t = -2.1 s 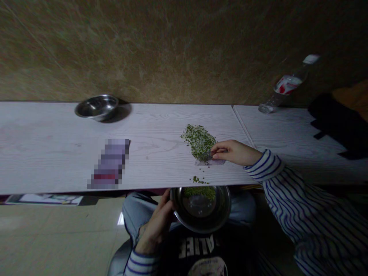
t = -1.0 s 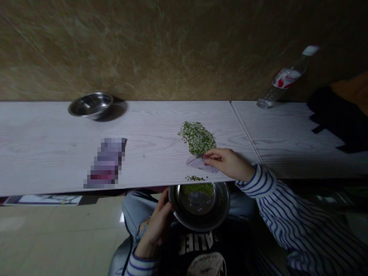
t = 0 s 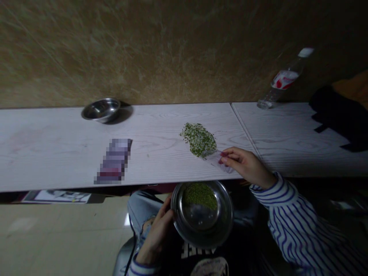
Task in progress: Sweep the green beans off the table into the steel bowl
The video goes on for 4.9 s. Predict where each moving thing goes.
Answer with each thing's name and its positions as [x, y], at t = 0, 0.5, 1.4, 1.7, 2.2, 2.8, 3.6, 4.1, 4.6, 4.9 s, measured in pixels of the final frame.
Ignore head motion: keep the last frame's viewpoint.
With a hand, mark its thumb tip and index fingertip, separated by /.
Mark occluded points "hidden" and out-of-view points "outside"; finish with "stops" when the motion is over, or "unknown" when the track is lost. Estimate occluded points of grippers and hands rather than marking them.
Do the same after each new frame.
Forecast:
steel bowl with green beans: [202, 212] [205, 204] [201, 201] [201, 197] [203, 195] [206, 198] stops
clear plastic protractor: [219, 161] [232, 143] [215, 151] [203, 153] [201, 138] [205, 143] [208, 149] [221, 146] [228, 145] [227, 149]
left hand: [178, 209]/[178, 193] [184, 199]/[180, 187] [182, 203]/[179, 190] [182, 196]/[179, 185] [184, 194]/[180, 181] [187, 198]/[185, 185] [189, 198]/[185, 185] stops
right hand: [221, 159]/[220, 157] [238, 144]/[236, 142] [223, 154]/[216, 146] [209, 153]/[201, 149] [208, 137]/[201, 133] [212, 143]/[205, 138] [216, 149]/[209, 144] [228, 147]/[222, 141] [235, 147]/[228, 141] [234, 151]/[227, 145]

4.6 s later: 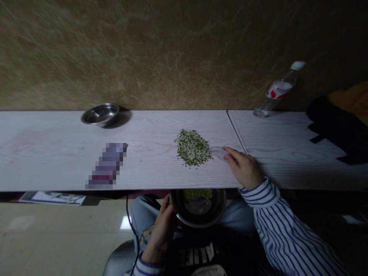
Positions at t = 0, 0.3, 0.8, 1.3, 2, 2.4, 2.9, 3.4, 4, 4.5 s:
clear plastic protractor: [220, 153] [219, 157] [221, 161] [219, 161] [220, 170] [218, 169] [219, 172] [218, 171] [218, 170] [213, 171]
right hand: [227, 156]/[221, 149] [226, 160]/[220, 153] [229, 164]/[224, 156] [226, 164]/[220, 156] [229, 174]/[223, 166] [226, 172]/[221, 163] [228, 176]/[221, 168] [227, 175]/[220, 166] [226, 174]/[220, 165] [222, 173]/[214, 165]

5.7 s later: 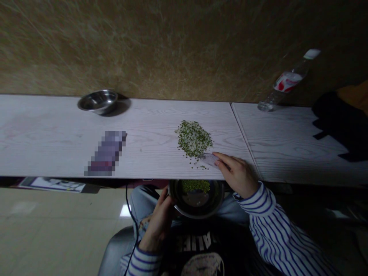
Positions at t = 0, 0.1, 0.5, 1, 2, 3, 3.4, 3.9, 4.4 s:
steel bowl with green beans: [196, 197] [196, 197] [197, 197] [195, 197] [197, 197] [189, 194] [188, 194] [187, 194] [181, 194]
clear plastic protractor: [209, 159] [207, 160] [210, 164] [213, 160] [208, 166] [198, 153] [199, 154] [199, 153] [194, 154]
left hand: [177, 197]/[175, 184] [177, 198]/[176, 185] [177, 197]/[176, 184] [176, 198]/[175, 185] [177, 198]/[176, 184] [169, 194]/[169, 181] [168, 194]/[168, 181] [167, 195]/[166, 182] [160, 196]/[161, 181]
right hand: [218, 161]/[211, 153] [216, 161]/[209, 154] [219, 165]/[212, 158] [222, 162]/[216, 155] [219, 168]/[212, 160] [206, 155]/[200, 148] [208, 157]/[202, 149] [207, 156]/[201, 148] [200, 154]/[194, 149]

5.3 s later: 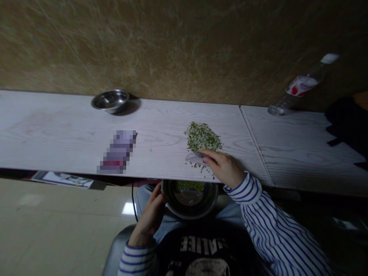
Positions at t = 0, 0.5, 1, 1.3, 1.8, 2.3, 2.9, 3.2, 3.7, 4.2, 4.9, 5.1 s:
steel bowl with green beans: [189, 198] [188, 198] [197, 201] [201, 201] [201, 200] [193, 201] [200, 207] [200, 208] [201, 207] [202, 203] stops
clear plastic protractor: [197, 158] [190, 161] [203, 166] [208, 163] [202, 172] [193, 170] [216, 163] [225, 161] [232, 160] [234, 160] [221, 164] [218, 157]
left hand: [168, 197]/[169, 180] [167, 199]/[168, 182] [175, 198]/[175, 182] [180, 199]/[180, 185] [180, 199]/[180, 185] [172, 200]/[172, 184] [180, 206]/[178, 190] [179, 206]/[178, 191] [180, 204]/[179, 190] [180, 198]/[180, 186] [183, 196]/[180, 184] [184, 195]/[181, 184]
right hand: [205, 158]/[198, 152] [197, 158]/[189, 155] [210, 162]/[201, 159] [217, 164]/[211, 156] [212, 172]/[205, 165] [200, 170]/[193, 164] [224, 164]/[218, 156] [232, 163]/[227, 156] [237, 161]/[234, 154] [238, 159]/[236, 153] [229, 164]/[224, 161] [224, 156]/[219, 154]

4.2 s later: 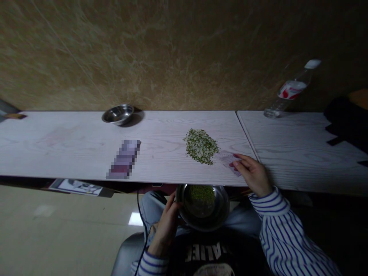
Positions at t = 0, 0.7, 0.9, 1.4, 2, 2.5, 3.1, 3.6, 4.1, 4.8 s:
clear plastic protractor: [230, 163] [218, 167] [214, 160] [209, 146] [218, 135] [216, 142] [214, 148] [212, 150] [220, 154] [237, 159]
left hand: [181, 201]/[181, 190] [183, 199]/[181, 188] [184, 198]/[182, 188] [187, 196]/[185, 188] [188, 197]/[186, 188] [188, 198]/[185, 189] [188, 201]/[186, 190] [188, 203]/[186, 191] [189, 202]/[187, 191] [191, 202]/[189, 191]
right hand: [233, 161]/[232, 156] [225, 166]/[221, 164] [220, 160]/[216, 157] [214, 145]/[210, 144] [223, 135]/[221, 132] [215, 140]/[216, 138] [216, 149]/[216, 147] [216, 152]/[215, 150] [222, 155]/[222, 152] [240, 157]/[241, 155]

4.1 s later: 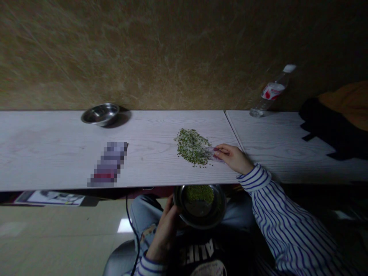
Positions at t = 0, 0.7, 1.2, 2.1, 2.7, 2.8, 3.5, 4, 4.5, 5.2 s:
clear plastic protractor: [211, 153] [227, 157] [221, 160] [217, 161] [216, 159] [216, 160] [217, 164] [217, 164] [219, 158] [217, 161]
right hand: [213, 153]/[213, 151] [230, 155]/[230, 153] [225, 159]/[225, 157] [220, 160]/[219, 157] [219, 158]/[218, 155] [220, 160]/[218, 157] [221, 163]/[220, 160] [221, 163]/[218, 160] [222, 158]/[221, 155] [221, 160]/[219, 157]

